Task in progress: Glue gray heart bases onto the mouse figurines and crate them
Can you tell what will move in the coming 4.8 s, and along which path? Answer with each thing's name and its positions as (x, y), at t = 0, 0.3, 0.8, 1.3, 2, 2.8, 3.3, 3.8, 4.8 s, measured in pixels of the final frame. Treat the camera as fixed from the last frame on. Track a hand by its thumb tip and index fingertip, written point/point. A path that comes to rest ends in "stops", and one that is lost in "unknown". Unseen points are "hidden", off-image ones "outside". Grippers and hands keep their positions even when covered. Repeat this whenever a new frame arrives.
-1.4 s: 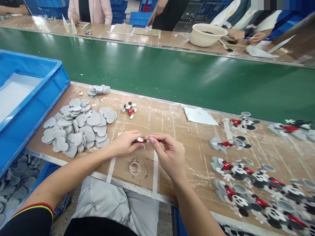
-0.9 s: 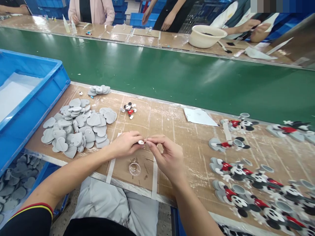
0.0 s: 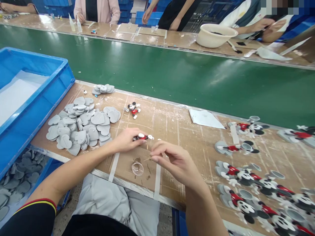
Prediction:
thin glue applicator stick: (148, 159) (139, 168) (138, 167) (143, 164) (155, 139) stops
right hand: (150, 155)/(151, 157) (140, 167)/(140, 172) (139, 166)/(140, 171) (145, 157)/(147, 161) (157, 139)/(157, 139) (155, 140)/(155, 141) stops

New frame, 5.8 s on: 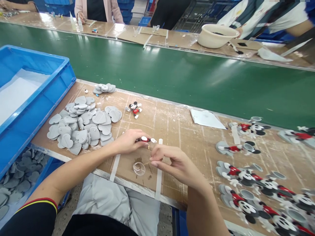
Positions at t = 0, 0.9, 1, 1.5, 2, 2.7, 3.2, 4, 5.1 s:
thin glue applicator stick: (148, 163) (140, 167) (139, 167) (147, 165) (162, 137) (157, 137) (156, 137) (156, 139) (149, 161)
right hand: (151, 161)/(154, 165) (140, 166)/(142, 170) (140, 166)/(142, 169) (148, 158)/(151, 163) (169, 135)/(169, 137) (160, 137)/(159, 139) (159, 138)/(158, 142) (159, 139)/(157, 143) (155, 158)/(155, 161)

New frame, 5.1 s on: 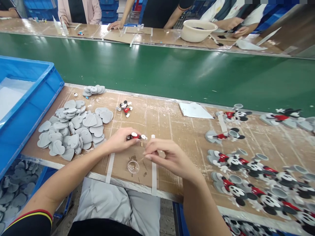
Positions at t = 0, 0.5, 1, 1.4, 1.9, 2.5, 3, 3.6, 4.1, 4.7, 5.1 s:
mouse figurine with red shorts: (135, 136) (136, 136) (136, 128) (147, 131) (150, 128) (153, 130) (151, 130) (145, 133) stops
gray heart base: (106, 116) (106, 116) (106, 116) (106, 116) (109, 116) (124, 134) (132, 128) (133, 131) stops
thin glue applicator stick: (141, 159) (134, 163) stops
left hand: (140, 140)/(142, 137) (139, 140)/(142, 137) (137, 127)/(140, 133) (127, 128)/(128, 123) (108, 122)/(112, 117) (124, 139)/(124, 133) (137, 133)/(136, 126) (139, 136)/(140, 125) (139, 135)/(141, 125) stops
right hand: (146, 155)/(146, 158) (137, 162)/(131, 158) (144, 141)/(137, 129) (146, 135)/(143, 127) (149, 130)/(147, 127) (156, 126)/(150, 126) (154, 129)/(150, 126) (146, 133)/(143, 129) (145, 134)/(142, 130) (147, 134)/(142, 130) (140, 137)/(140, 128)

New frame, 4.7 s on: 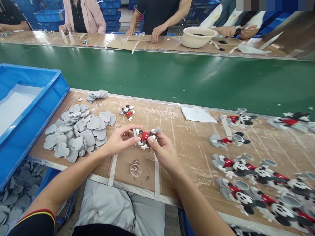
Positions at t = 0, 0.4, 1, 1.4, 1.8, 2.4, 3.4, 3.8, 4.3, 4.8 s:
gray heart base: (135, 134) (135, 134) (135, 135) (135, 135) (136, 136) (136, 137) (135, 136) (137, 144) (135, 144) (137, 148)
left hand: (141, 139)/(143, 128) (142, 139)/(144, 130) (142, 140)/(144, 132) (143, 139)/(144, 132) (143, 140)/(144, 132) (143, 140)/(144, 133) (142, 139)/(139, 130) (140, 148)/(142, 135) (133, 137)/(135, 135) (137, 143)/(135, 139)
right hand: (149, 137)/(144, 133) (142, 140)/(142, 131) (142, 140)/(143, 131) (143, 140)/(145, 130) (142, 140)/(145, 130) (143, 141)/(144, 130) (143, 138)/(143, 131) (142, 141)/(141, 137) (141, 141)/(141, 142) (139, 146)/(147, 151)

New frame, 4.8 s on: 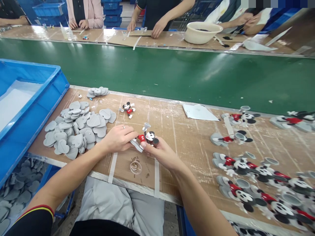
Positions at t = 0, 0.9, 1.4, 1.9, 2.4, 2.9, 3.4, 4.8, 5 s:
left hand: (137, 140)/(135, 137) (137, 139)/(132, 138) (134, 139)/(131, 138) (137, 139)/(132, 138) (141, 143)/(132, 140) (144, 149)/(132, 142) stops
right hand: (139, 143)/(147, 149) (142, 140)/(139, 142) (140, 143)/(142, 148) (141, 140)/(142, 144) (145, 137)/(141, 139) (144, 137)/(142, 141) (143, 137)/(141, 140) stops

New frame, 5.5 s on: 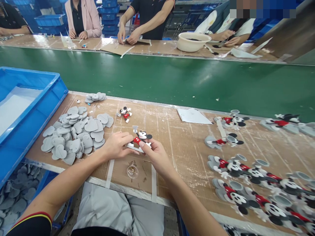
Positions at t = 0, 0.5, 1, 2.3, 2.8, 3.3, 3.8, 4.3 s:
right hand: (139, 141)/(138, 145) (142, 141)/(143, 148) (147, 143)/(147, 139) (138, 148)/(140, 143) stops

